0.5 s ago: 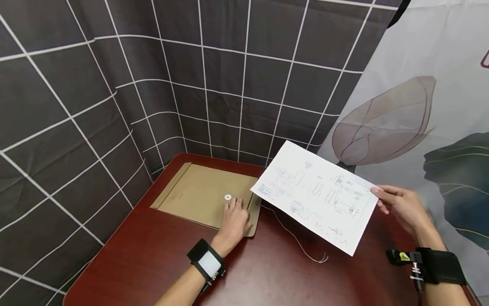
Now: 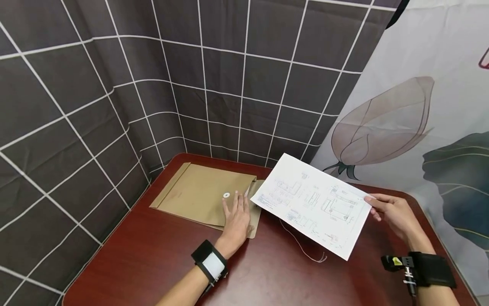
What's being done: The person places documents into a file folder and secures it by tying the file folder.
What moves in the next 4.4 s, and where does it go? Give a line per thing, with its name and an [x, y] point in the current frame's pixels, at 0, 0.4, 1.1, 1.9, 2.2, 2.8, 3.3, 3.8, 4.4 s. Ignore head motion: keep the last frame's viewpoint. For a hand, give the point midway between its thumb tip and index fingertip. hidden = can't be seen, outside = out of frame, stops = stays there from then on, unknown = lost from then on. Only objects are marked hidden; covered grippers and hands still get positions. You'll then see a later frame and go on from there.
white paper documents: [313, 204] [299, 213] [291, 212] [291, 213] [288, 215] [277, 209] [269, 206] [266, 206] [264, 207]
right hand: [370, 198] [352, 204] [336, 201] [335, 204] [331, 203] [319, 193] [306, 189] [296, 185] [285, 185]

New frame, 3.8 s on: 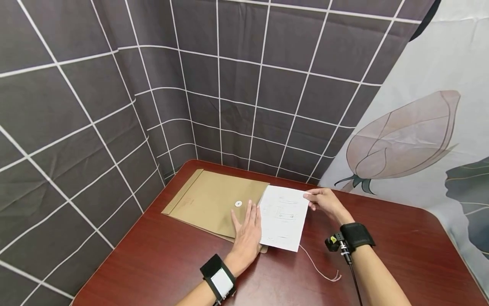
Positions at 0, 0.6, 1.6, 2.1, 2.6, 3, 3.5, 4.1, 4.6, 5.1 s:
white paper documents: [277, 217] [275, 218] [270, 215] [270, 215] [269, 215] [267, 205] [265, 199] hidden hidden hidden
right hand: [308, 197] [297, 196] [283, 193] [279, 202] [279, 215] [271, 212] [263, 212] [263, 210] [263, 212] [276, 206]

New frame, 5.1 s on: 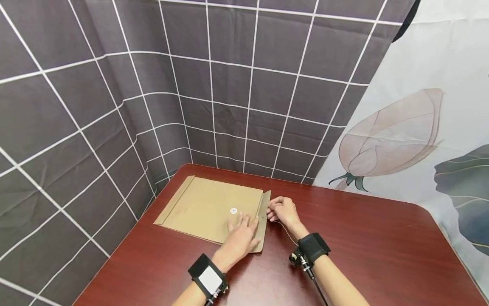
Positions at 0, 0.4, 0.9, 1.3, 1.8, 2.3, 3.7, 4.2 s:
brown string-tie file folder: [212, 211] [212, 211] [212, 211] [212, 211] [212, 211] [213, 212] [240, 201] [260, 183]
left hand: [260, 229] [231, 219] [219, 203] [223, 186] [224, 192] [225, 192] [233, 167] [244, 154]
right hand: [272, 206] [282, 212] [275, 229] [263, 251] [256, 259] [256, 261] [298, 219] [331, 179]

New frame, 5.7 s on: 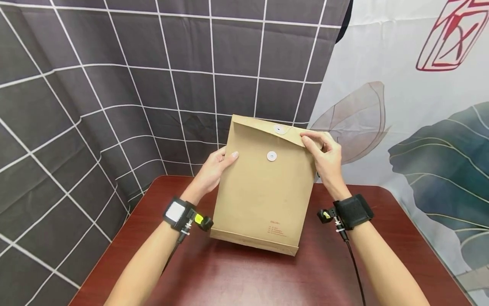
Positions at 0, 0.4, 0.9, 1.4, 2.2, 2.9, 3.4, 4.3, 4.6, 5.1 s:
brown string-tie file folder: [265, 185] [268, 182] [269, 180] [262, 179] [272, 189] [274, 193] [276, 195] [273, 194] [272, 190] [278, 192]
left hand: [242, 151] [248, 145] [247, 141] [243, 141] [250, 145] [251, 148] [249, 148] [247, 150] [249, 149] [261, 154]
right hand: [309, 135] [313, 131] [316, 130] [297, 134] [304, 140] [296, 151] [296, 155] [285, 175] [279, 181] [279, 158]

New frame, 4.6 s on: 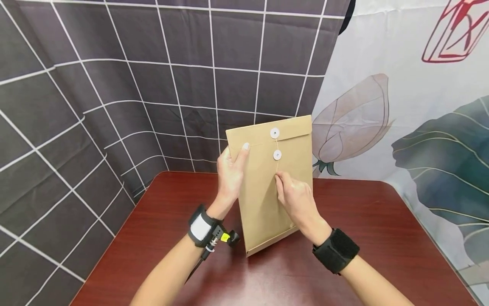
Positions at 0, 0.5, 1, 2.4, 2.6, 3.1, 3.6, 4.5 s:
brown string-tie file folder: [273, 185] [279, 188] [280, 194] [274, 188] [274, 186] [276, 188] stops
left hand: [250, 145] [261, 149] [258, 152] [259, 153] [258, 153] [258, 152] [265, 154] [255, 151]
right hand: [280, 177] [280, 153] [301, 149] [292, 154] [293, 156] [291, 166] [284, 166] [287, 172]

